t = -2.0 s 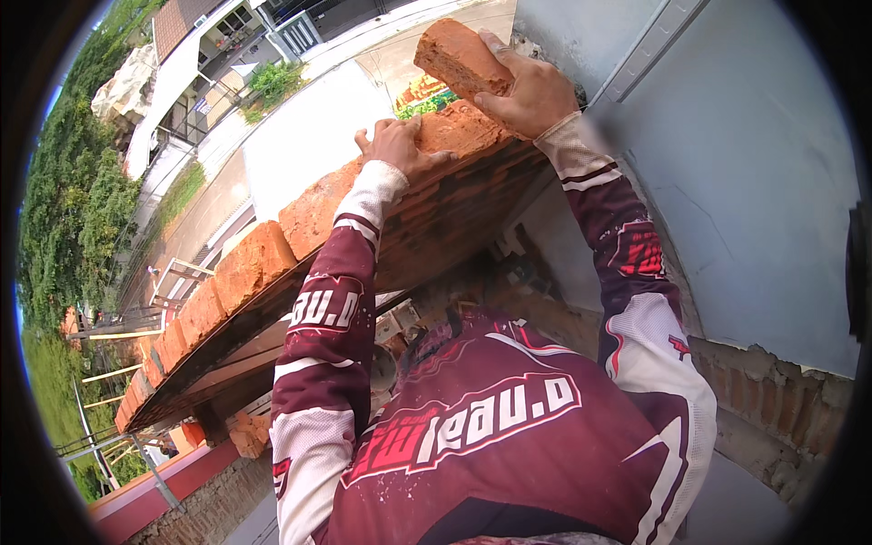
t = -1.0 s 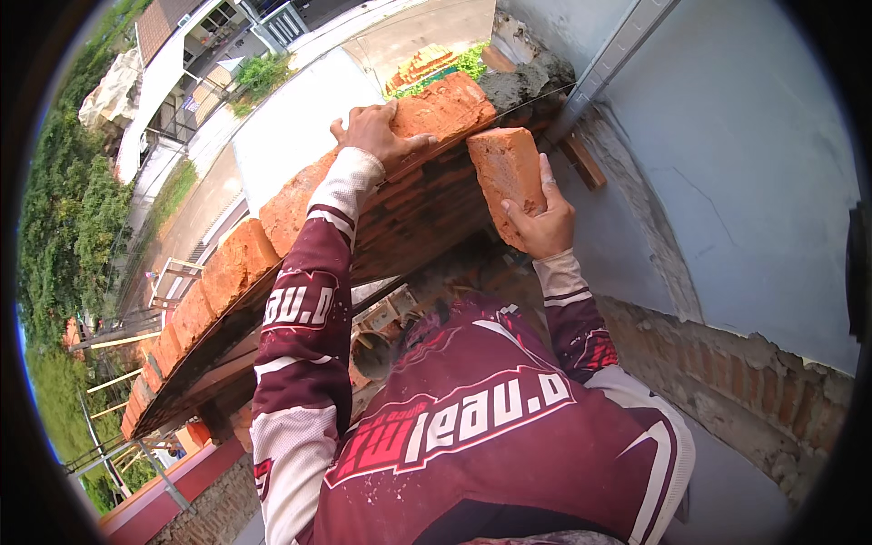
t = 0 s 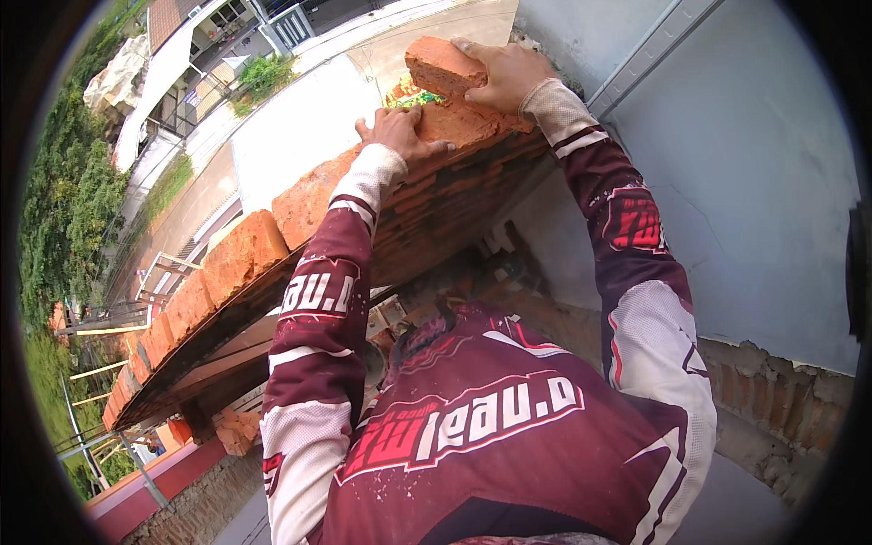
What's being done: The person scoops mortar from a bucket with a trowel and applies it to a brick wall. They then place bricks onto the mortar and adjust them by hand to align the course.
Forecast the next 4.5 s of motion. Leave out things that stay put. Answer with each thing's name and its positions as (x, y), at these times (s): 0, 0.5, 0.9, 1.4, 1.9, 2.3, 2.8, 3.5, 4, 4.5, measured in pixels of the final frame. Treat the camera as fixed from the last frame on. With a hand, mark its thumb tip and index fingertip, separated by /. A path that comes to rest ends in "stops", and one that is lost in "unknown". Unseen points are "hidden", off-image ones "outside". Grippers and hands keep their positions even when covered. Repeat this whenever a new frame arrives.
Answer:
orange clay brick: (452, 72) (455, 67) (500, 114) (553, 49) (552, 79) (546, 88) (548, 90) (545, 90) (526, 97) (553, 84)
left hand: (452, 151)/(416, 114) (453, 152)/(415, 117) (518, 125)/(469, 89) (555, 63)/(527, 41) (554, 92)/(533, 68) (550, 95)/(532, 70) (558, 106)/(533, 79) (545, 99)/(513, 63) (521, 102)/(492, 89) (505, 98)/(481, 90)
right hand: (471, 91)/(456, 42) (469, 96)/(472, 42) (493, 129)/(523, 106) (570, 175)/(582, 149) (525, 346)/(534, 341) (534, 353)/(540, 350) (535, 341)/(537, 341) (542, 276)/(548, 268) (506, 19)/(519, 3) (490, 52)/(510, 44)

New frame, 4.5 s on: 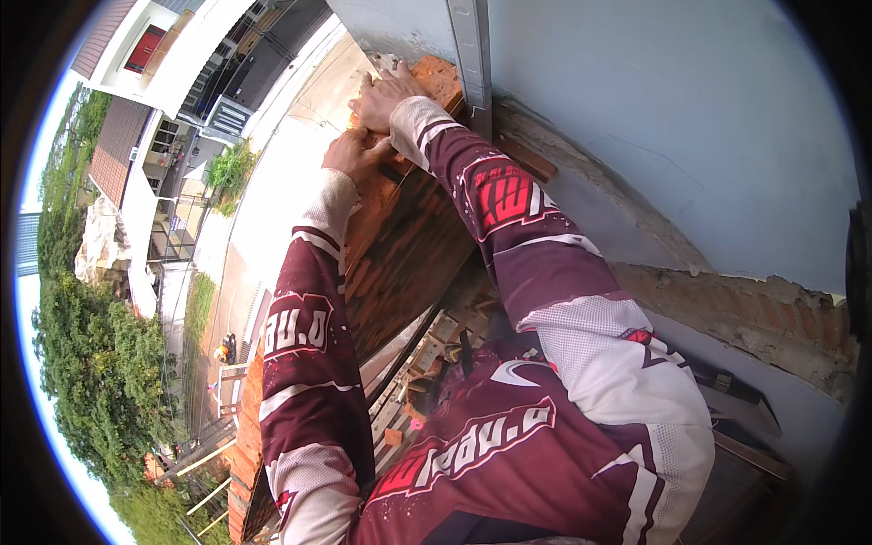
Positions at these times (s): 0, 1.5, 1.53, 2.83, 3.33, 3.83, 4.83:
orange clay brick: (429, 90) (407, 126) stops
left hand: (390, 139)/(369, 141) (360, 207)/(332, 183) (356, 245)/(329, 221) (452, 396)/(456, 394) (456, 389)/(454, 388) (466, 433)/(481, 423) (514, 462)/(498, 464)
right hand: (350, 102)/(369, 73) (366, 93)/(373, 69) (371, 93)/(374, 61) (304, 229)/(292, 204) (302, 296)/(287, 277) (462, 333)/(475, 340) (482, 330)/(486, 325)

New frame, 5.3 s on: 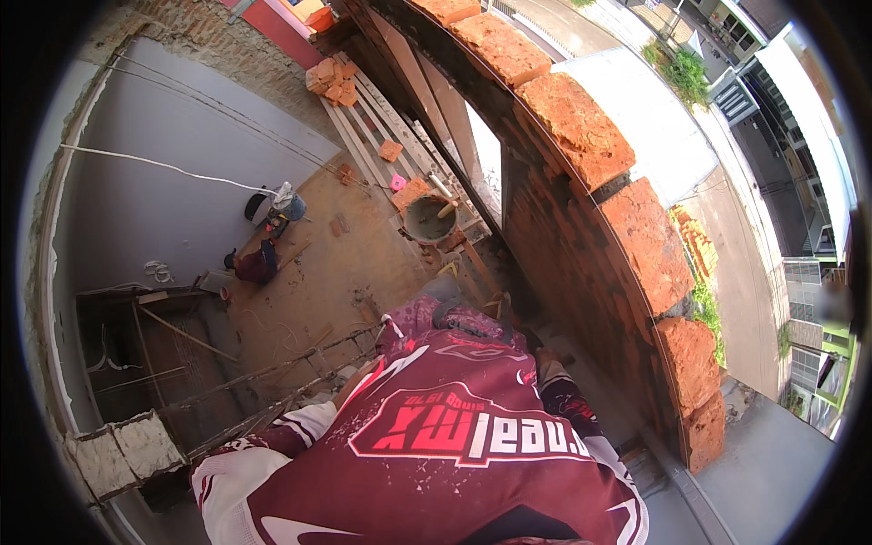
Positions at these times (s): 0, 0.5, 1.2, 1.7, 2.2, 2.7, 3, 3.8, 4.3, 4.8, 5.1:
round mortar bucket: (431, 219) (431, 219) (431, 219) (428, 229) (393, 243) (360, 250) (369, 222) (381, 226) (396, 224) (409, 195) (413, 202)
wooden-handled trowel: (444, 211) (444, 211) (444, 211) (431, 230) (458, 222) (524, 178) (548, 193) (522, 267) (551, 256) (536, 217) (570, 215)
left hand: (379, 398)/(386, 375) (368, 324)/(356, 292) (427, 300)/(415, 299) (417, 250)/(418, 259) (379, 254)/(382, 267) (358, 231)/(352, 244) (358, 224)/(352, 235) (364, 230)/(359, 239) (369, 229)/(364, 236) (378, 194)/(368, 197) (382, 194)/(368, 185)
right hand: (533, 353)/(536, 355) (522, 325)/(532, 322) (453, 222)/(460, 203) (427, 229)/(438, 225) (459, 244)/(473, 235) (527, 201)/(543, 200) (552, 217)/(566, 220) (546, 302)/(560, 294) (559, 289)/(577, 288) (550, 255)/(569, 248) (568, 253)/(587, 247)

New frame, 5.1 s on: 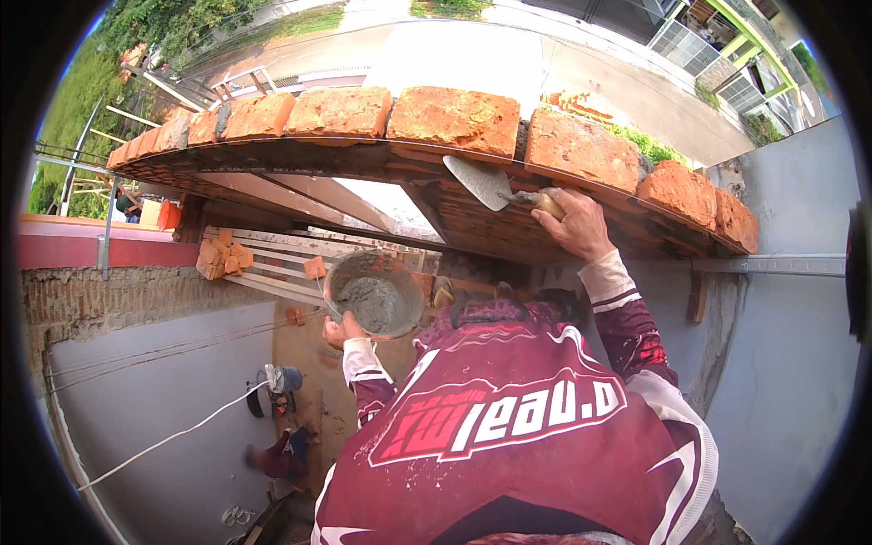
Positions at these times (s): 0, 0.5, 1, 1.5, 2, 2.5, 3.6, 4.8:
round mortar bucket: (373, 296) (376, 299) (381, 267) (396, 254) (381, 254) (382, 259) (388, 255) (396, 259)
wooden-handled trowel: (500, 192) (476, 211) (408, 236) (379, 226) (411, 260) (410, 224) (416, 263) (434, 273)
left hand: (346, 313)/(328, 316) (352, 316)/(339, 317) (351, 288)/(343, 298) (361, 273)/(354, 265) (352, 269)/(337, 250) (354, 274)/(333, 254) (351, 270)/(337, 251) (358, 272)/(350, 270)
right hand: (531, 223)/(539, 203) (513, 232)/(519, 215) (433, 253)/(434, 245) (402, 235)/(408, 230) (424, 267)/(430, 259) (431, 242)/(429, 230) (438, 271)/(436, 261) (452, 284)/(455, 272)

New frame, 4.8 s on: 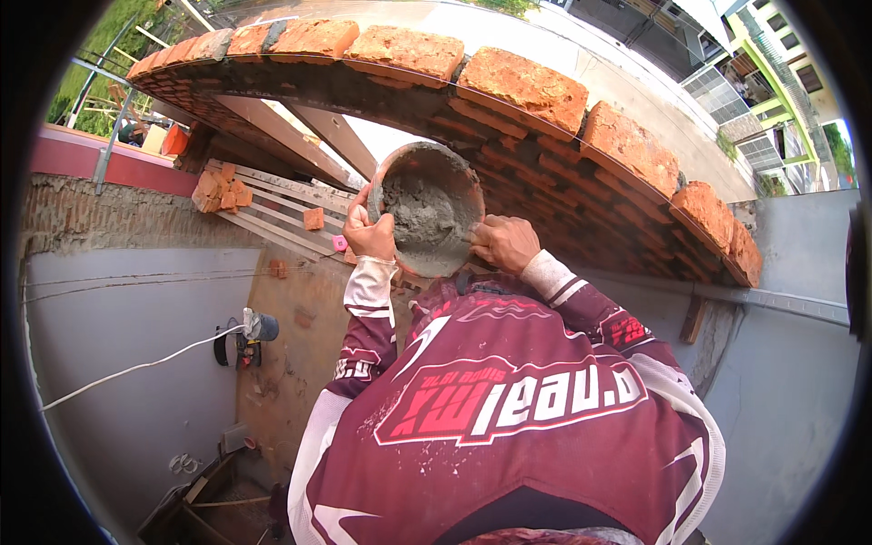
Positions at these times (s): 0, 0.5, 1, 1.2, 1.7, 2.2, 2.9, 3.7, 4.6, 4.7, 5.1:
round mortar bucket: (425, 210) (446, 210) (472, 219) (482, 232) (510, 243) (517, 235) (489, 255) (522, 233) (515, 233) (506, 233) (485, 245)
wooden-handled trowel: (456, 234) (464, 249) (513, 237) (528, 265) (625, 232) (611, 208) (586, 246) (529, 264) stops
left hand: (383, 215)/(376, 211) (405, 209)/(397, 207) (433, 229)/(424, 213) (445, 248)/(434, 241) (477, 255)/(467, 254) (481, 245)/(472, 245) (461, 272)/(447, 259) (484, 231)/(473, 236) (474, 231)/(465, 237) (466, 237)/(459, 234) (450, 262)/(436, 277)
right hand: (476, 247)/(480, 237) (485, 252)/(496, 243) (540, 261)/(550, 251) (575, 279)/(577, 263) (650, 258)/(654, 251) (628, 232)/(636, 219) (627, 255)/(626, 240) (548, 270)/(549, 263) (545, 278)/(545, 267) (550, 278)/(550, 267) (568, 274)/(566, 261)

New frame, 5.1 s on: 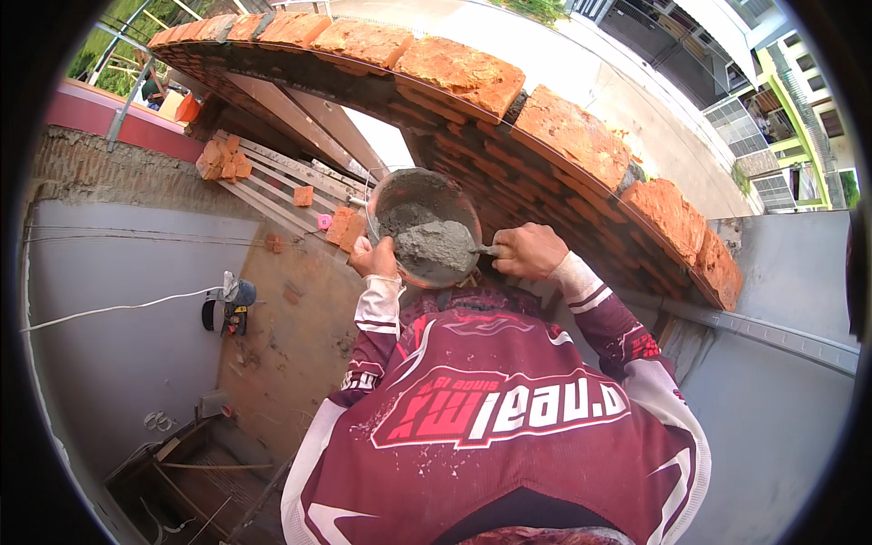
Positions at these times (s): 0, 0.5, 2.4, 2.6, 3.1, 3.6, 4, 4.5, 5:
round mortar bucket: (424, 228) (404, 243) (381, 237) (368, 240) (363, 209) (354, 184) (353, 189) (340, 198) (320, 215)
wooden-handled trowel: (456, 247) (524, 196) (416, 243) (384, 209) (412, 199) (375, 198) (368, 219) (363, 211) (335, 220)
left hand: (388, 240)/(371, 252) (374, 256)/(365, 250) (347, 256)/(336, 268) (337, 261)/(327, 262) (333, 212)/(317, 202) (322, 182)/(306, 196) (317, 184)/(302, 200) (302, 205)/(295, 220) (286, 228)/(284, 241)
right hand: (499, 264)/(502, 252) (544, 225)/(551, 218) (459, 248)/(465, 240) (429, 213)/(432, 202) (435, 215)/(452, 209) (402, 205)/(411, 206) (394, 231)/(405, 224) (395, 220)/(402, 210) (368, 217)/(376, 207)

